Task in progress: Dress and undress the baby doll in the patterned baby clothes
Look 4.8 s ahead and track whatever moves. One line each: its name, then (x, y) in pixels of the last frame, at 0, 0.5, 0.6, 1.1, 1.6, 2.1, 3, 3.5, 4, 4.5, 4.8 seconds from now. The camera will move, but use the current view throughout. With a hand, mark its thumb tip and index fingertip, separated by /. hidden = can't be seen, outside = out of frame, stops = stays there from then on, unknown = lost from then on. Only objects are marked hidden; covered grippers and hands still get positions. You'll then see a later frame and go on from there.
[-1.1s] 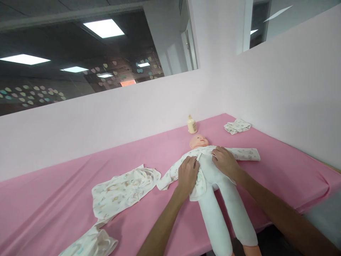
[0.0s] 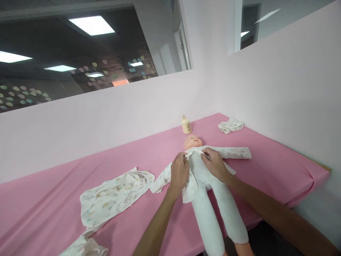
left hand: (184, 159)/(188, 156) (192, 160)/(195, 160) (193, 161)/(197, 160) (193, 159)/(197, 161) (194, 158)/(195, 163) (191, 176)/(194, 168) (182, 174)/(185, 169) (182, 170)/(184, 171) (193, 169)/(196, 164) (195, 171)/(197, 165) (191, 170)/(195, 165)
right hand: (203, 154)/(201, 157) (201, 155)/(197, 155) (201, 155)/(196, 156) (199, 160)/(192, 159) (202, 162)/(193, 155) (208, 169)/(205, 166) (212, 169)/(207, 169) (212, 166)/(209, 168) (211, 163)/(208, 165) (213, 168)/(210, 169) (214, 169)/(210, 169)

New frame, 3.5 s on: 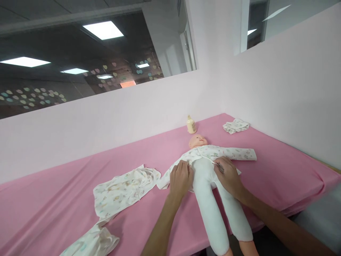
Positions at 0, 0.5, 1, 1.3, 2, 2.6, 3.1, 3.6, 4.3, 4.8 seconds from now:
left hand: (187, 168)/(189, 169) (199, 167)/(201, 162) (200, 169)/(202, 164) (197, 168)/(200, 163) (201, 170)/(203, 165) (200, 174)/(205, 168) (205, 173)/(207, 179) (203, 176)/(208, 175) (203, 173)/(208, 173) (205, 170)/(205, 168)
right hand: (217, 165)/(214, 167) (216, 162)/(213, 163) (218, 167)/(215, 168) (219, 168)/(215, 168) (217, 168)/(213, 170) (211, 173)/(207, 172) (211, 175)/(203, 170) (211, 175)/(204, 175) (211, 174)/(204, 173) (210, 178)/(202, 172)

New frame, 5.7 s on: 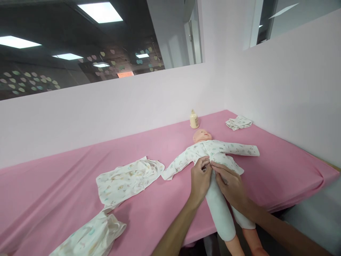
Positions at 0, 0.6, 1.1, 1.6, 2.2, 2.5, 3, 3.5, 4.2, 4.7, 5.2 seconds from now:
left hand: (211, 163)/(210, 157) (209, 164)/(209, 157) (207, 162)/(207, 164) (209, 168)/(206, 166) (196, 167)/(196, 166) (210, 183)/(209, 171) (185, 164)/(191, 165) (189, 160)/(192, 155) (189, 167)/(193, 153) (188, 162)/(193, 156) (193, 172)/(194, 153)
right hand: (218, 172)/(208, 165) (217, 174)/(208, 169) (216, 173)/(208, 165) (223, 176)/(220, 167) (230, 173)/(232, 181) (234, 171)/(233, 174) (230, 151)/(233, 157) (225, 150)/(225, 144) (227, 153)/(227, 147) (227, 153)/(228, 147) (231, 166)/(227, 151)

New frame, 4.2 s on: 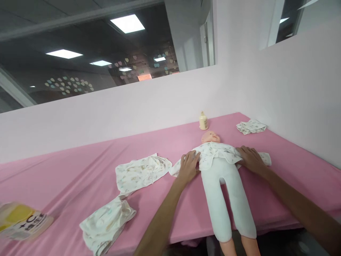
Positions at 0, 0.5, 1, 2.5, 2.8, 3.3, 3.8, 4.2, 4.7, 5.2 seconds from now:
left hand: (195, 167)/(199, 154) (194, 162)/(199, 157) (198, 173)/(201, 154) (195, 165)/(198, 158) (197, 161)/(198, 159) (195, 158)/(196, 161) (195, 162)/(197, 160) (195, 157)/(195, 155) outside/(291, 204) unknown
right hand: (234, 157)/(235, 151) (234, 158)/(236, 151) (237, 172)/(234, 155) (245, 145)/(244, 147) (244, 138)/(247, 136) (244, 134)/(245, 131) (254, 130)/(252, 130) (263, 120)/(261, 112) unknown

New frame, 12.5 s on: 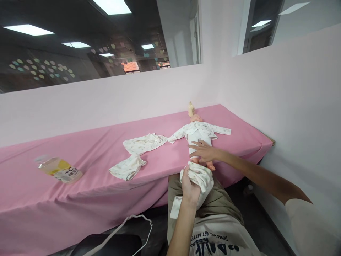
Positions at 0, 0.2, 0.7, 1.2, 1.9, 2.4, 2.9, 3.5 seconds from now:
white patterned baby pants: (200, 180) (202, 178) (200, 179) (198, 164) (196, 156) (198, 170) (211, 178) (205, 154)
left hand: (192, 163)/(194, 164) (190, 156)/(195, 155) (190, 156)/(198, 155) (200, 157)/(199, 156) (200, 160)/(187, 149) (211, 156)/(211, 150) (199, 154)/(197, 153) (186, 135)/(183, 137)
right hand: (199, 160)/(191, 160) (195, 159)/(190, 160) (199, 168)/(194, 162) (198, 152)/(197, 149) (193, 148)/(192, 144) (207, 181)/(205, 176) (214, 179)/(213, 180) (224, 152)/(226, 154)

